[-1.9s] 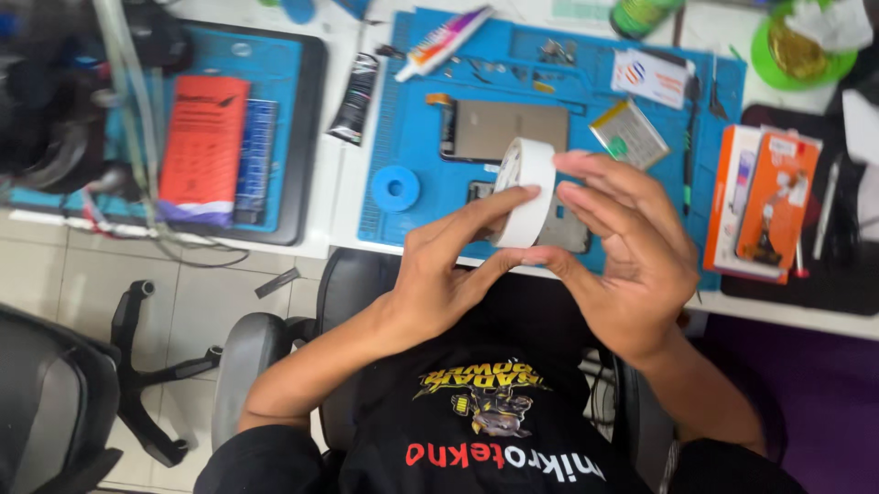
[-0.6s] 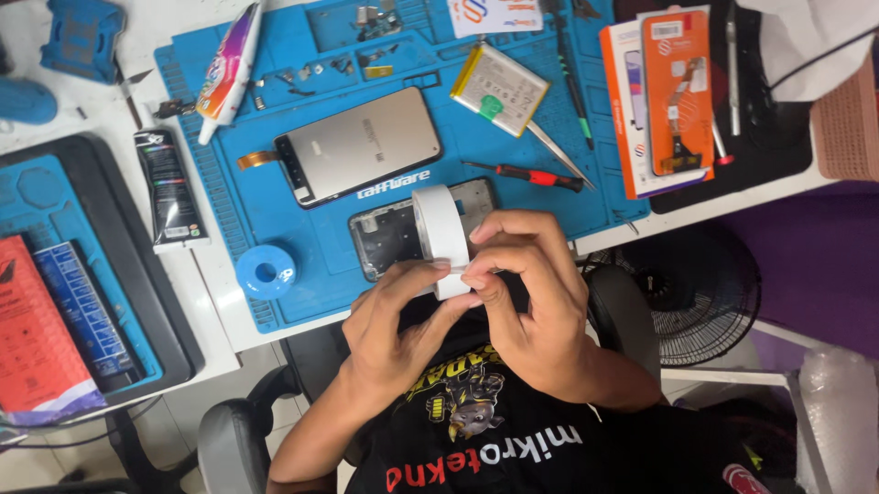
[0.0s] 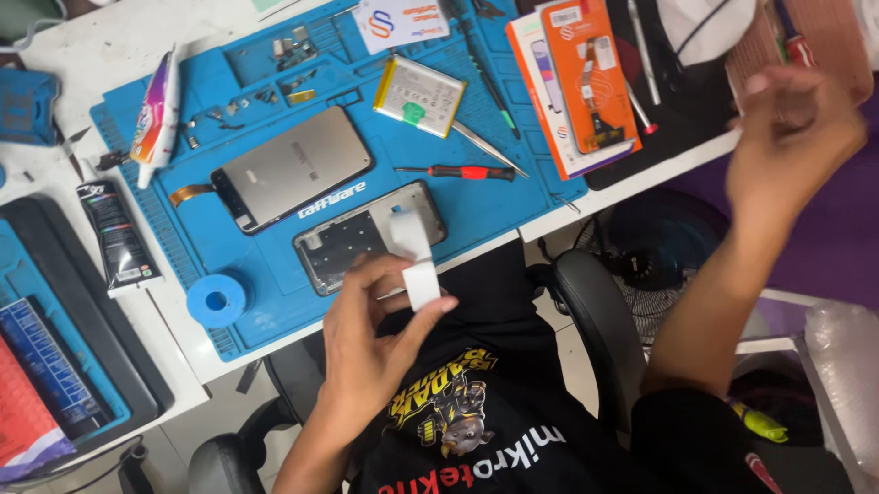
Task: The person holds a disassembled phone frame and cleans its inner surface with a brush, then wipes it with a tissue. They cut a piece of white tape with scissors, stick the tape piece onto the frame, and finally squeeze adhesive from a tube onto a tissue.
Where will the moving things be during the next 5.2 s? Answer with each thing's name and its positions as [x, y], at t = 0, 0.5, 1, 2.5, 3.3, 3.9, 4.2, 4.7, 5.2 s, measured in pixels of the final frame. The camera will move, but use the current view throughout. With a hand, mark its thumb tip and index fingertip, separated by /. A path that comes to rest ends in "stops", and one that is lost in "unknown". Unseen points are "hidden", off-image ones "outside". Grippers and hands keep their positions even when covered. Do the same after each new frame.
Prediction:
white tape roll: [412, 258] [394, 265] [351, 313] [332, 321] [330, 325] [320, 333] [321, 338] [322, 352] [321, 387]
black-handled scissors: hidden hidden hidden [458, 298] [457, 301] [454, 298] [451, 297] [436, 195] [384, 228]
small white tape piece: hidden hidden hidden hidden hidden hidden hidden [319, 308] [321, 334]
left hand: [443, 300]/[403, 263] [438, 295]/[393, 260] [386, 338]/[348, 279] [360, 349]/[346, 282] [361, 358]/[345, 282] [356, 365]/[340, 298] [354, 367]/[340, 292] [351, 394]/[302, 281] [357, 419]/[305, 321]
right hand: [758, 77]/[764, 75] [768, 70]/[788, 42] [647, 200]/[642, 142] [491, 336]/[445, 291] [484, 341]/[444, 295] [475, 313]/[436, 284] [475, 322]/[433, 281] [408, 258]/[426, 227] [357, 287]/[374, 257]

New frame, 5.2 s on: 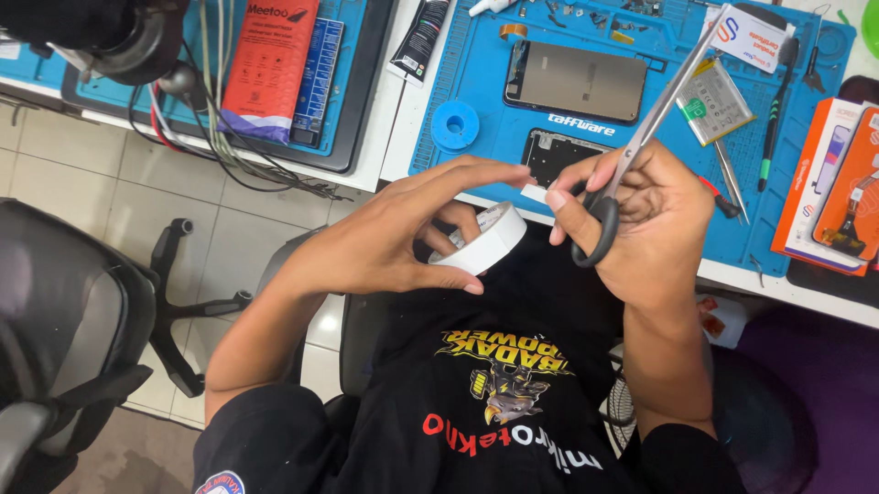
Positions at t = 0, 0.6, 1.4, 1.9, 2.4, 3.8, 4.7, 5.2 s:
white tape roll: [481, 240] [475, 207] [368, 189] [309, 104] [269, 46] [547, 161] [498, 181] [495, 190]
black-handled scissors: [625, 165] [640, 177] [485, 157] [469, 148] [495, 156] [627, 173] [538, 186] [587, 198]
small white tape piece: [536, 193] [546, 196] [414, 178] [371, 110] hidden [355, 73] stops
left hand: [475, 290]/[524, 178] [491, 230]/[497, 197] [406, 190]/[397, 177] [363, 123]/[349, 122] [352, 39]/[359, 34] [518, 208]/[521, 170] [476, 178]/[483, 164] [505, 163]/[508, 149]
right hand: [554, 196]/[592, 182] [569, 198]/[605, 183] [433, 185]/[460, 167] [430, 176]/[449, 161] [453, 183]/[468, 172] [562, 202]/[590, 184] [497, 213]/[519, 191] [545, 229]/[563, 199]

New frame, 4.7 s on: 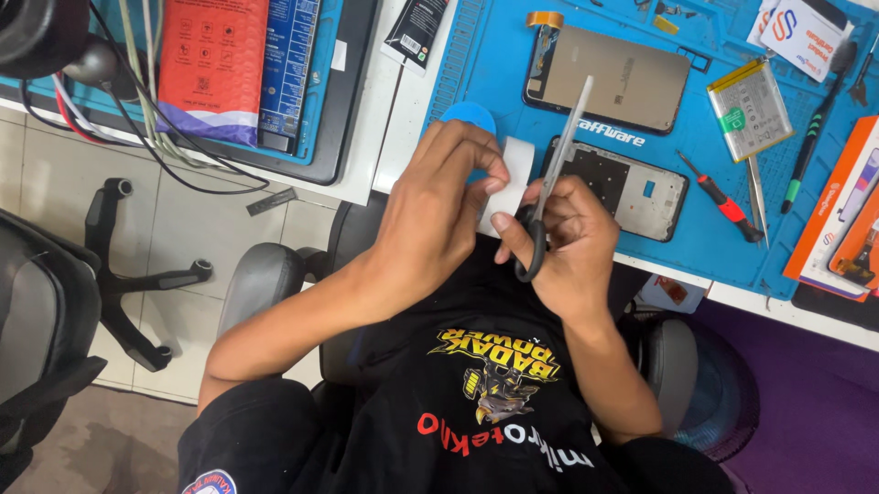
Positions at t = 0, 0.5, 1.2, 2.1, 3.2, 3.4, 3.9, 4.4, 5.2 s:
white tape roll: [505, 185] [505, 204] [500, 186] hidden [500, 183] stops
black-handled scissors: [547, 189] [598, 204] [615, 237] [603, 236] stops
left hand: [482, 185]/[493, 173] [518, 174]/[523, 158] [521, 220]/[536, 141] unknown
right hand: [499, 217]/[525, 193] [550, 235]/[570, 201] [603, 301]/[608, 235] [587, 289]/[590, 221] [586, 285]/[591, 217] stops

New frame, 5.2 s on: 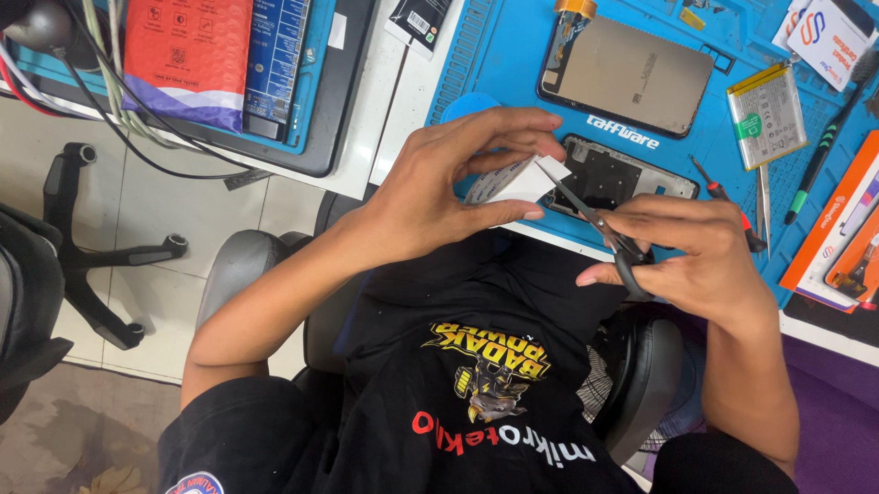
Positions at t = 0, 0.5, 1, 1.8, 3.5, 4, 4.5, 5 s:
white tape roll: [507, 182] [507, 182] [505, 182] [506, 182] outside hidden hidden hidden
black-handled scissors: [604, 231] [604, 229] [606, 227] [655, 141] [734, 235] [704, 217] [724, 242] [736, 286]
small white tape piece: hidden hidden [563, 153] [546, 115] [663, 211] [626, 205] [634, 229] [650, 277]
left hand: [533, 212]/[556, 114] [532, 215]/[548, 151] [523, 212]/[555, 142] [508, 227]/[531, 105] outside unknown
right hand: [584, 284]/[598, 214] [584, 282]/[600, 213] [586, 283]/[599, 211] [584, 147]/[616, 139] [680, 223]/[703, 226] [645, 214]/[670, 211] [650, 247]/[680, 245] [651, 285]/[682, 281]

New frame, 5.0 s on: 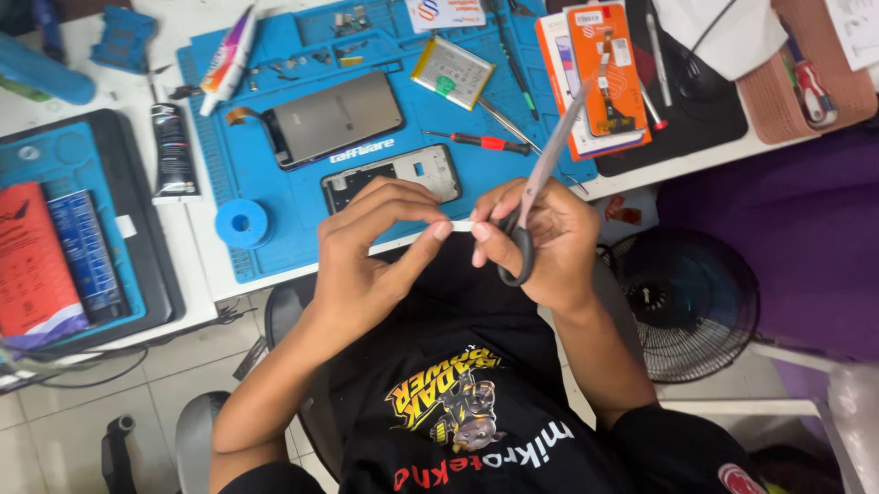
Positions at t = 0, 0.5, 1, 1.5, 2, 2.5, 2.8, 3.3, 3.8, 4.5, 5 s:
black-handled scissors: [536, 185] [846, 101] hidden hidden hidden hidden hidden hidden hidden hidden hidden
phone frame: [391, 180] [391, 180] [391, 180] [391, 180] [415, 196] [350, 163] [374, 154] [394, 171] [402, 187] [404, 197] [405, 199]
small white tape piece: [461, 225] [371, 203] [373, 198] [425, 205] [495, 189] [469, 208] [449, 206] [423, 197] [413, 197] [409, 203] [409, 204]
left hand: [441, 228]/[434, 216] [355, 207]/[349, 203] [356, 207]/[350, 201] [404, 215]/[399, 200] [390, 255]/[347, 159] [319, 239]/[318, 122] [290, 199]/[341, 110] [348, 221]/[378, 170] [413, 227]/[402, 204] stops
right hand: [481, 230]/[499, 210] [780, 116]/[873, 54] unknown

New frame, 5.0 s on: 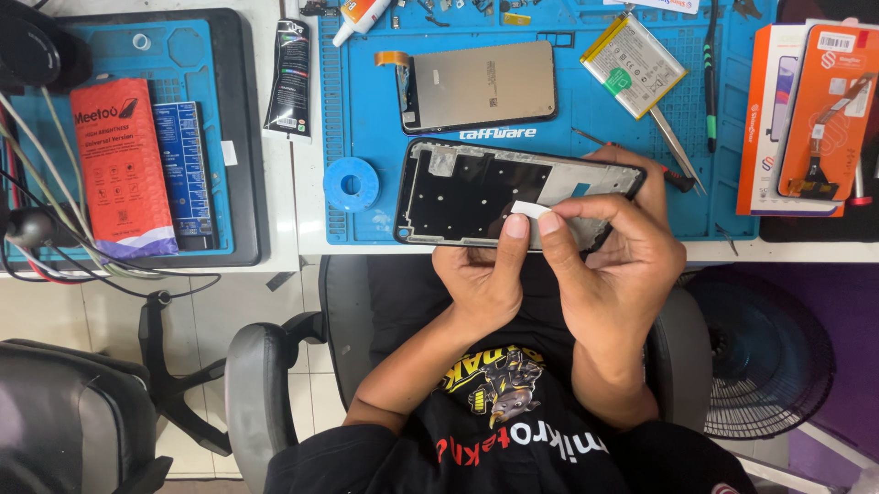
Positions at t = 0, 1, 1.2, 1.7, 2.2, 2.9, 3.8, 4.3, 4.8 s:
phone frame: [519, 196] [522, 220] [527, 226] [511, 218] [507, 203] [490, 178] [530, 189] [448, 173] [513, 203]
small white tape piece: [530, 210] [532, 224] [536, 227] [523, 222] [526, 213] [506, 192] [552, 212] [462, 200] [527, 203]
left hand: [516, 224]/[510, 203] [524, 228]/[508, 206] [530, 232]/[497, 196] [513, 228]/[496, 209] [505, 208]/[498, 200] [492, 182]/[489, 180] [462, 261]/[439, 79] [382, 161]/[423, 47] [455, 262]/[446, 156]
right hand: [537, 214]/[553, 218] [531, 226]/[553, 232] [533, 229]/[558, 232] [530, 228]/[610, 203] [534, 211]/[601, 173] [508, 250]/[582, 153] [536, 277]/[630, 185] [460, 327]/[532, 240] [537, 245]/[581, 137]

